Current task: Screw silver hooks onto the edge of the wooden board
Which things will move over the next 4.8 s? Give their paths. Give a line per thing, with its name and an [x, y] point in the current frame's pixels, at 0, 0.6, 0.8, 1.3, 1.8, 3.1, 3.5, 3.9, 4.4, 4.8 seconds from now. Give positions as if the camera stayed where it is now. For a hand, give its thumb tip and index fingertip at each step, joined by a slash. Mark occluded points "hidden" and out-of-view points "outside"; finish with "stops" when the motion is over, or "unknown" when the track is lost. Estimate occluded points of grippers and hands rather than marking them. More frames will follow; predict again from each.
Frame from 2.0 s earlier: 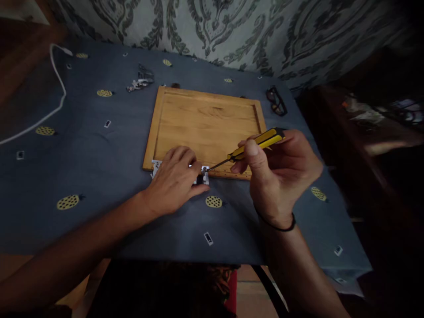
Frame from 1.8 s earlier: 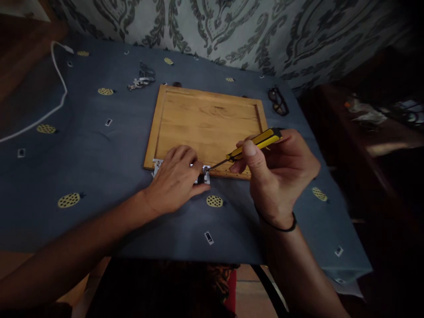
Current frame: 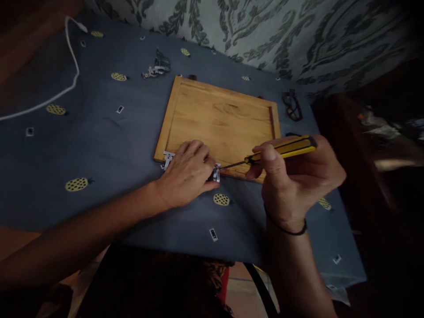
yellow and black screwdriver: [268, 155] [262, 153] [262, 153] [259, 156] [272, 150] [280, 149] [281, 148] [284, 154] [289, 146] [292, 151]
right hand: [255, 146]/[265, 154] [254, 144]/[261, 141] [259, 149]/[256, 141] [241, 150]/[253, 160] [267, 142]/[271, 154] [266, 141]/[276, 158] [269, 145]/[268, 155] [261, 151]/[278, 165] [294, 145]/[268, 151] [280, 147]/[281, 160]

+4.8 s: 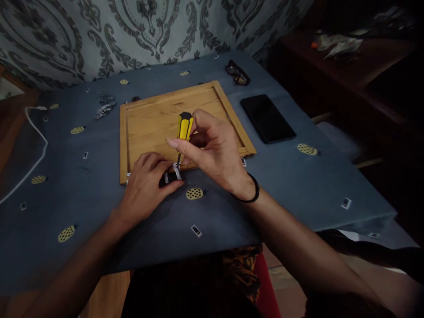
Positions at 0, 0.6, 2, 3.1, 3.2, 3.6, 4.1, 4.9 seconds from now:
yellow and black screwdriver: [183, 137] [186, 134] [195, 124] [177, 137] [177, 139] [181, 137] [186, 133] [180, 141]
right hand: [159, 142]/[190, 144] [163, 137]/[193, 143] [170, 126]/[201, 138] [160, 152]/[180, 148] [163, 151]/[182, 151] [158, 143]/[190, 148] [163, 137]/[194, 145] [160, 152]/[185, 150]

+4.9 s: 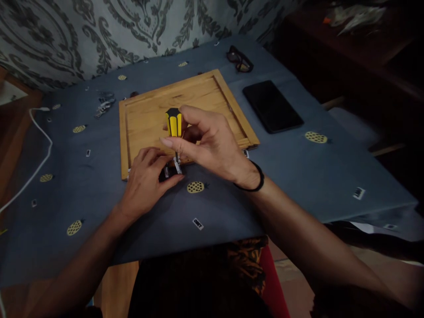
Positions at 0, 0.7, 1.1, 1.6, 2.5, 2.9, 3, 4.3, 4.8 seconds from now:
yellow and black screwdriver: [176, 133] [191, 115] [180, 125] [177, 130] [207, 103] [183, 125] [182, 126] [175, 135] [187, 119]
right hand: [155, 145]/[182, 143] [164, 116]/[197, 131] [162, 129]/[191, 137] [156, 134]/[186, 140] [174, 95]/[207, 122] [159, 130]/[185, 137] [159, 131]/[185, 138] [152, 143]/[186, 144] [163, 119]/[199, 133]

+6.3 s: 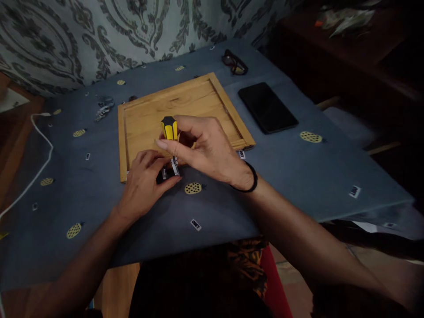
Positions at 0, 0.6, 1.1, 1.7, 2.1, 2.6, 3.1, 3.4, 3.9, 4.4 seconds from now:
yellow and black screwdriver: [171, 137] [172, 137] [186, 119] [181, 124] [180, 127] [178, 129] [177, 131] [173, 133] [171, 136] [173, 132]
right hand: [147, 146]/[172, 150] [146, 141]/[184, 149] [156, 122]/[191, 135] [156, 125]/[184, 136] [156, 123]/[178, 137] [153, 128]/[181, 140] [154, 129]/[178, 143] [152, 136]/[172, 145] [152, 144]/[162, 147] [152, 139]/[170, 133]

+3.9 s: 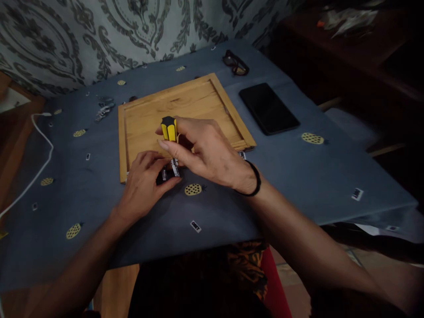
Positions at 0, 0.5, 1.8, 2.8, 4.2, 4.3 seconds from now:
yellow and black screwdriver: [170, 137] [173, 133] [180, 127] [177, 136] [185, 125] [187, 121]
right hand: [151, 145]/[162, 148] [151, 140]/[169, 134] [161, 128]/[153, 106] [162, 136]/[155, 122] [162, 123]/[159, 111] [165, 117]/[163, 108]

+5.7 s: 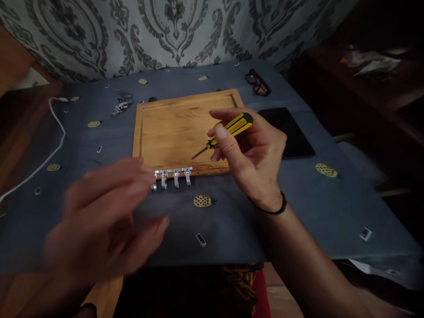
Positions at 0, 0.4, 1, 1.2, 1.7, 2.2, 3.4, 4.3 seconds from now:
yellow and black screwdriver: [223, 135] [220, 133] [217, 134] [212, 137] [210, 142] [208, 145] [212, 145] [205, 149]
right hand: [210, 125]/[209, 117] [212, 122]/[212, 116] [210, 126]/[208, 117] [206, 129]/[204, 120] [200, 132]/[199, 128] [196, 136]/[196, 130] [199, 134]/[198, 129] [193, 141]/[191, 135]

